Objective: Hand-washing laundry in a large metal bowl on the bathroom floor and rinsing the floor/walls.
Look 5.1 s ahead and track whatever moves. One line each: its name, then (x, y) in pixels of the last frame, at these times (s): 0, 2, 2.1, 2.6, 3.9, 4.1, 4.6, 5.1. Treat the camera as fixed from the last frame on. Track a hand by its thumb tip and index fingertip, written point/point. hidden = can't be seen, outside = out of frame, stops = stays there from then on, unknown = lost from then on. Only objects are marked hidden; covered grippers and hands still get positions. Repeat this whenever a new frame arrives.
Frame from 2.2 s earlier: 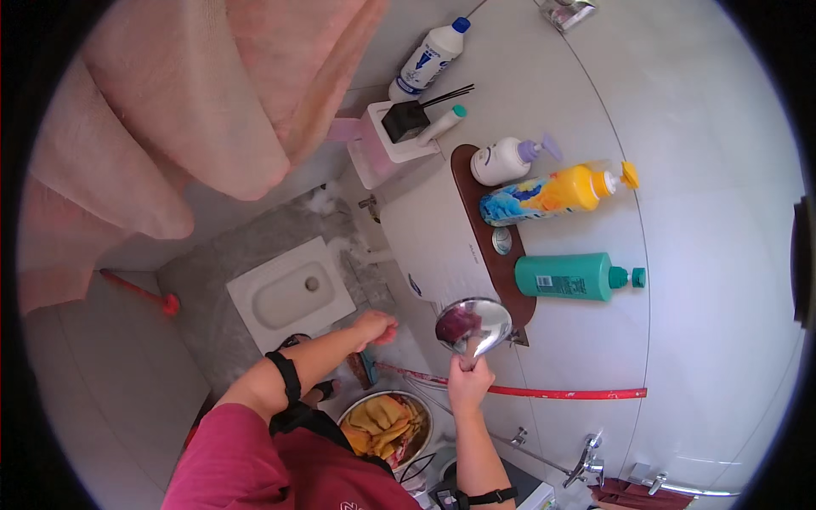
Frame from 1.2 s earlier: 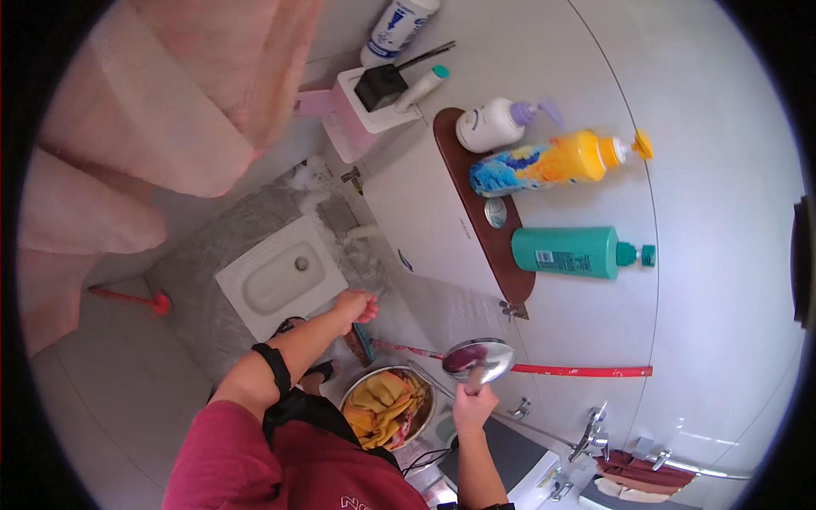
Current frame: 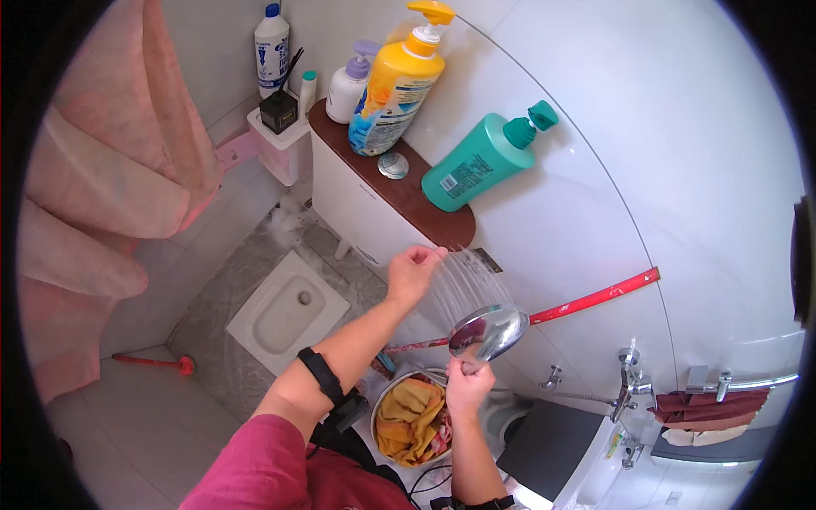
chrome handheld shower head: (486, 337) (462, 321) (481, 332) (558, 395) (562, 377) (531, 355) (411, 314) (317, 252)
red-handled broom: (535, 317) (535, 317) (535, 317) (535, 317) (386, 310) (335, 330) (191, 341) (154, 353)
left hand: (441, 249)/(434, 258) (404, 243)/(415, 251) (422, 272)/(433, 276) (463, 274)/(469, 281) (435, 314)/(417, 333) (385, 323)/(370, 348) (212, 320)/(211, 349) (156, 331)/(155, 354)
right hand: (457, 356)/(461, 369) (440, 348)/(446, 360) (460, 358)/(464, 369) (526, 398)/(524, 404) (539, 387)/(534, 395) (505, 374)/(504, 383) (403, 346)/(418, 347) (341, 277)/(348, 269)

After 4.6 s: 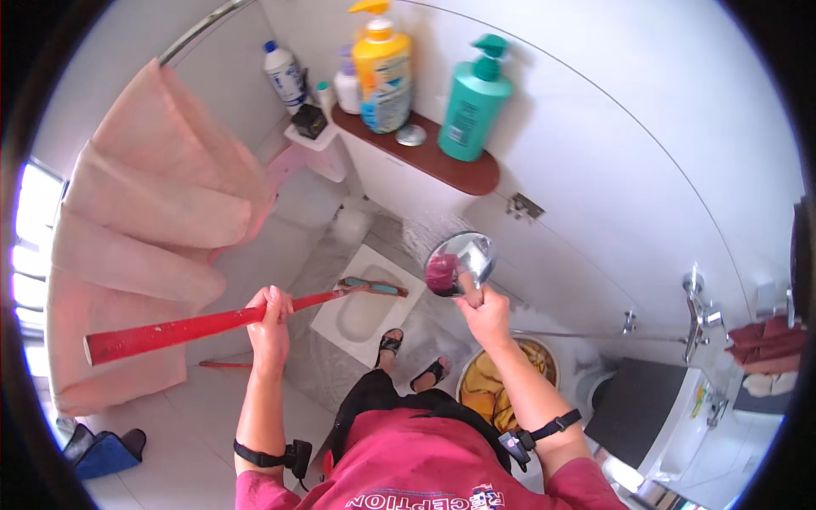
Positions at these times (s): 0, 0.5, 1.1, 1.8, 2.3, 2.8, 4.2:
chrome handheld shower head: (460, 266) (373, 231) (339, 220) (317, 251) (495, 294) (519, 298) (576, 354)
red-handled broom: (261, 312) (235, 336) (243, 325) (245, 316) (279, 293) (320, 314) (538, 145)
left hand: (274, 287)/(276, 311) (230, 309)/(231, 329) (217, 325)/(220, 343) (221, 319)/(221, 336) (257, 280)/(250, 303) (309, 289)/(291, 317) (591, 126)/(579, 137)
right hand: (458, 297)/(472, 297) (398, 248)/(402, 239) (362, 233)/(366, 225) (343, 262)/(345, 255) (493, 315)/(500, 313) (506, 316)/(509, 320) (556, 366)/(557, 366)

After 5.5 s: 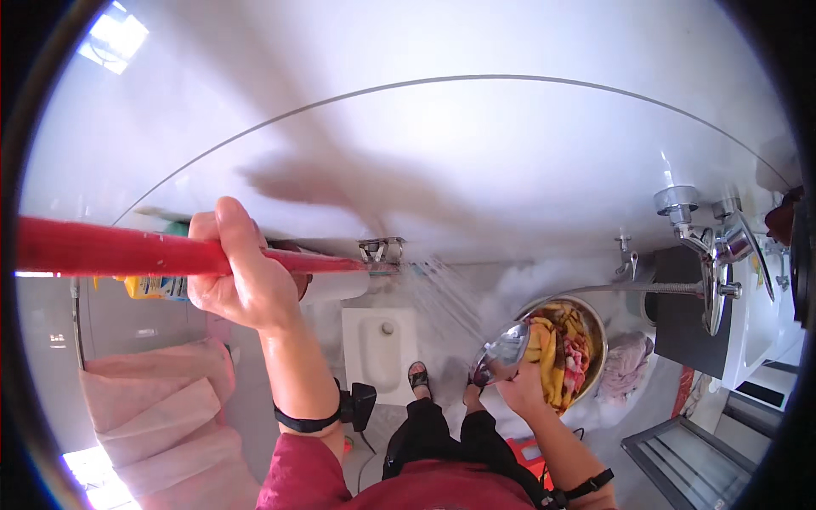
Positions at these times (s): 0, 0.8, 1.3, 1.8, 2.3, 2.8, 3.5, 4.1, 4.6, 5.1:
chrome handheld shower head: (504, 353) (445, 354) (414, 304) (446, 329) (424, 354) (447, 348) (466, 343) (675, 261) (687, 320) hidden
red-handled broom: (261, 260) (266, 222) (262, 220) (268, 257) stops
chrome faucet lever: (743, 240) (743, 240) (743, 240) (743, 240) (743, 240) (743, 240) (743, 240) (743, 240) (713, 217) (694, 191)
left hand: (224, 197)/(248, 240) (255, 168)/(266, 180) (267, 159)/(266, 167) (341, 258)/(348, 258) (398, 276)/(407, 276) (385, 308)/(407, 305) (391, 355)/(390, 353) (462, 323)/(461, 308) (745, 253)/(719, 228) (349, 337)/(370, 332)
right hand: (494, 377)/(503, 377) (455, 370)/(455, 370) (437, 317)/(443, 312) (444, 332)/(453, 328) (445, 356)/(460, 359) (459, 356)/(468, 356) (476, 355)/(476, 348) (630, 314)/(630, 294) (645, 335)/(640, 331) unknown

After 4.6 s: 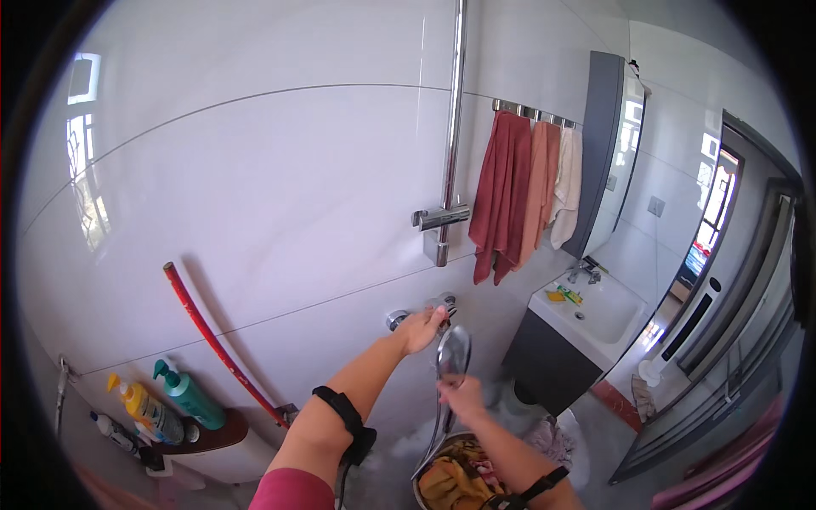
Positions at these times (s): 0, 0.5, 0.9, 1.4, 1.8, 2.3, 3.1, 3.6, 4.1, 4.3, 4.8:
chrome handheld shower head: (453, 358) (414, 104) (419, 97) (431, 127) (437, 114) hidden hidden hidden hidden hidden hidden
left hand: (442, 308)/(443, 311) (283, 473)/(298, 478) outside outside outside unknown
right hand: (438, 381)/(438, 384) (395, 142)/(401, 145) (401, 135)/(408, 134) (426, 184)/(435, 169) (443, 302)/(448, 284) (377, 436)/(369, 414) unknown

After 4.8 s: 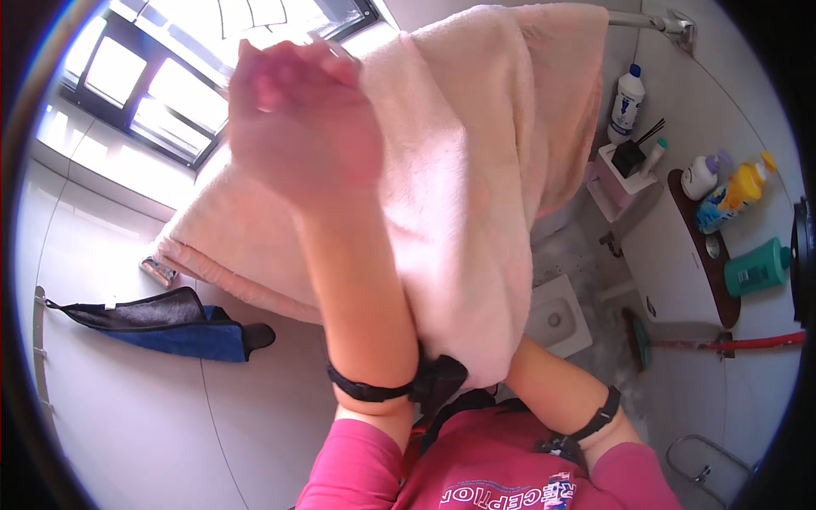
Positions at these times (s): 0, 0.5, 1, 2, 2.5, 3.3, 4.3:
large pale pink towel: hidden (424, 165) (462, 214) stops
yellow floral blanket: (591, 462) (591, 462) (591, 462) (591, 462) (591, 462) (575, 455) (577, 465)
left hand: (244, 75)/(263, 76) (410, 245)/(421, 254) (434, 328)/(429, 332) (519, 474)/(522, 465) outside (556, 478)/(561, 452) (564, 462)/(574, 444)

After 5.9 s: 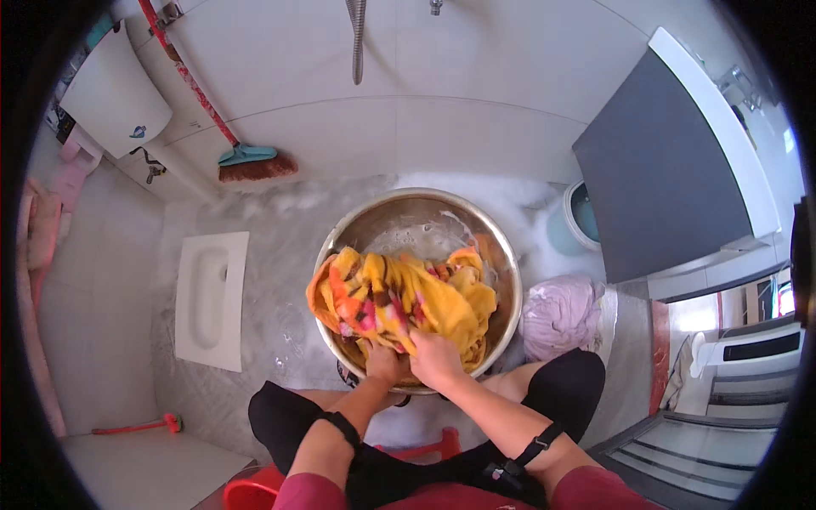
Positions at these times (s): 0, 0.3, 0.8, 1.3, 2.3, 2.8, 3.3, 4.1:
yellow floral blanket: (405, 306) (409, 312) (410, 298) (405, 309) (412, 322) (406, 313) (410, 305) (415, 296)
left hand: (405, 349)/(394, 333) (411, 315)/(399, 286) (419, 279)/(407, 261) (406, 259)/(398, 254) (400, 370)/(390, 365) (396, 350)/(394, 343) (410, 278)/(407, 278) (428, 271)/(400, 241)
right hand: (413, 355)/(413, 342) (424, 361)/(425, 357) (415, 319)/(427, 319) (426, 276)/(430, 255) (440, 380)/(444, 364) (429, 350)/(433, 344) (438, 282)/(447, 274) (415, 310)/(413, 294)

